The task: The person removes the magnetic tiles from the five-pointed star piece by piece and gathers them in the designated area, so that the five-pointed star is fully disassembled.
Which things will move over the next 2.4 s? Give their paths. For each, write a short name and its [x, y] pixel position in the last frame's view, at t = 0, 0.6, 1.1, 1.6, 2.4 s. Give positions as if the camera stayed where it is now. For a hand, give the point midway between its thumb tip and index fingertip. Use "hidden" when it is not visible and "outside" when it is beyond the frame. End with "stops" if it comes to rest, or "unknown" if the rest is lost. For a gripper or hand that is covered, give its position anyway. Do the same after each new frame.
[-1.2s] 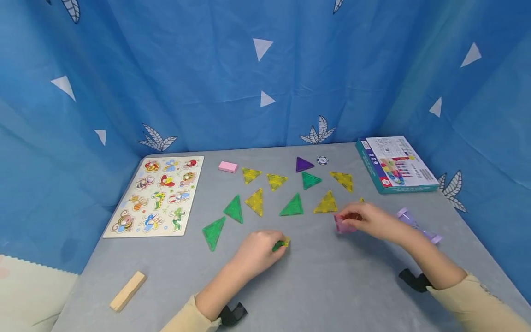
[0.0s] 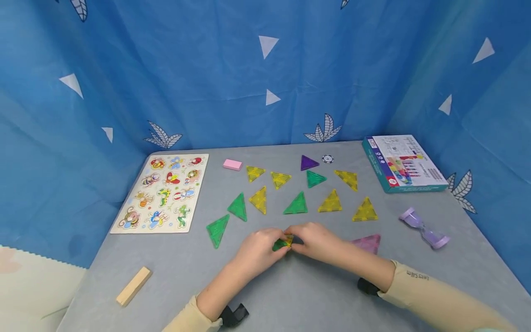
yellow triangular magnetic tile: [288, 243] [286, 231] [315, 236] [308, 243] [308, 243]
green triangular magnetic tile: [279, 245] [262, 239] [251, 233] [249, 234] hidden
purple triangular magnetic tile: hidden [272, 243] [260, 234] [260, 235] hidden
left hand: [288, 246] [268, 240] [255, 236] [254, 238] unknown
right hand: [287, 245] [294, 235] [321, 232] [317, 227] unknown

